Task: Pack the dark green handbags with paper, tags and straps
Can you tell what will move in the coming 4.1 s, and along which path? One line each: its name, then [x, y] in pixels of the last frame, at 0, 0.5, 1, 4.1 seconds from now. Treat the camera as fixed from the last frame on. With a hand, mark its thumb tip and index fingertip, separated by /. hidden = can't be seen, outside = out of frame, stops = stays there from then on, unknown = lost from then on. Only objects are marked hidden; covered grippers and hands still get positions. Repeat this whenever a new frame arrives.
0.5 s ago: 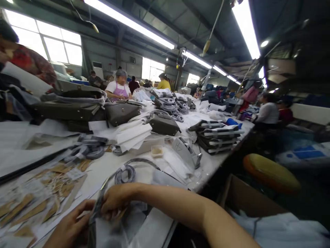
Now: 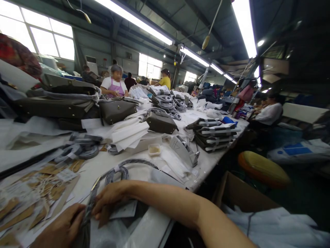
dark green handbag: [116, 231] [118, 235] [118, 236] outside
right hand: [91, 217]/[95, 213] [102, 218]/[92, 211] [85, 219]/[89, 209] [132, 210]/[131, 214]

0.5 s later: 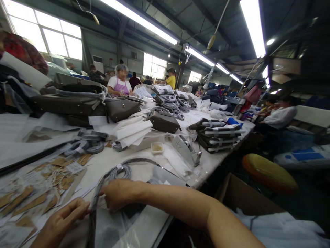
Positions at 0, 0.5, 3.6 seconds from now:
dark green handbag: [121, 226] [122, 227] outside
left hand: [88, 202]/[82, 216] [96, 204]/[89, 215] [74, 233]/[86, 244]
right hand: [107, 209]/[98, 202] [92, 208]/[96, 200] [135, 201]/[134, 206]

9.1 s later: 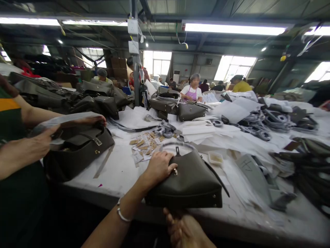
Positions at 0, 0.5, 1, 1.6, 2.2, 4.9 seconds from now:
dark green handbag: [187, 180] [182, 185] [180, 178] [184, 181] [181, 185] [181, 179]
left hand: [177, 167]/[174, 159] [181, 168]/[179, 166] [174, 185]/[181, 174] [183, 206]/[189, 186] [167, 184]/[165, 183] [177, 182]/[172, 164]
right hand: [167, 209]/[166, 216] [191, 201]/[185, 171] [196, 188]/[183, 177] [178, 185]/[173, 173] [178, 195]/[174, 175] unknown

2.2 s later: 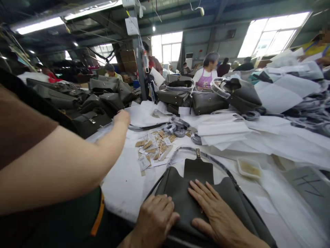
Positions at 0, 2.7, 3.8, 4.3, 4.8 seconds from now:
white paper sheet: hidden hidden [218, 194] [211, 193] [205, 191]
left hand: [178, 211]/[175, 206] [193, 214]/[184, 181] [187, 208]/[183, 177] [199, 224]/[213, 210] [183, 195]/[177, 183]

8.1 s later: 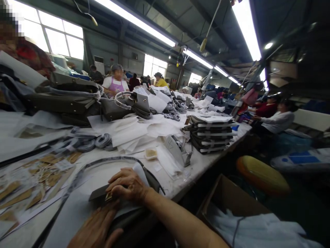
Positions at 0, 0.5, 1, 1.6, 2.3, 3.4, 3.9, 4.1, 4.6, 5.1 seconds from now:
dark green handbag: [106, 210] [111, 210] [111, 212] [113, 211] [111, 214] [108, 219] [112, 196] [116, 192] [117, 208] [115, 209]
white paper sheet: [98, 200] [95, 209] stops
left hand: [116, 225]/[120, 205] [121, 227]/[123, 213] [120, 232]/[123, 219] [119, 232]/[123, 223] [111, 235]/[117, 220] outside/[105, 238] unknown
right hand: [109, 190]/[108, 193] [110, 205]/[107, 200] [113, 204]/[105, 195] [117, 203]/[109, 193] [117, 206]/[114, 205] [116, 228]/[107, 207] [112, 222]/[113, 214] [114, 222]/[116, 212] [120, 218]/[114, 211] [118, 220]/[116, 218]

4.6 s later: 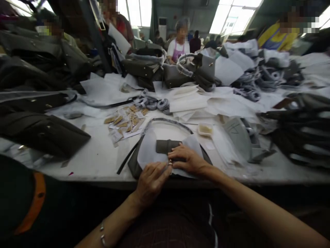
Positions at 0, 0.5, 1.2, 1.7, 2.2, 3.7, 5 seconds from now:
dark green handbag: [169, 158] [167, 158] [166, 157] [167, 158] [166, 160] [167, 149] [165, 150]
left hand: [165, 175]/[172, 169] [169, 177]/[171, 168] [166, 175]/[171, 167] [168, 174]/[173, 167] [169, 178]/[173, 169] [165, 144]/[160, 132] [168, 162]/[171, 152]
right hand: [171, 166]/[167, 159] [169, 167]/[168, 164] [166, 162]/[167, 163] [168, 164]/[171, 164] [167, 162]/[170, 166] [161, 152]/[163, 136] [189, 110]/[182, 103]

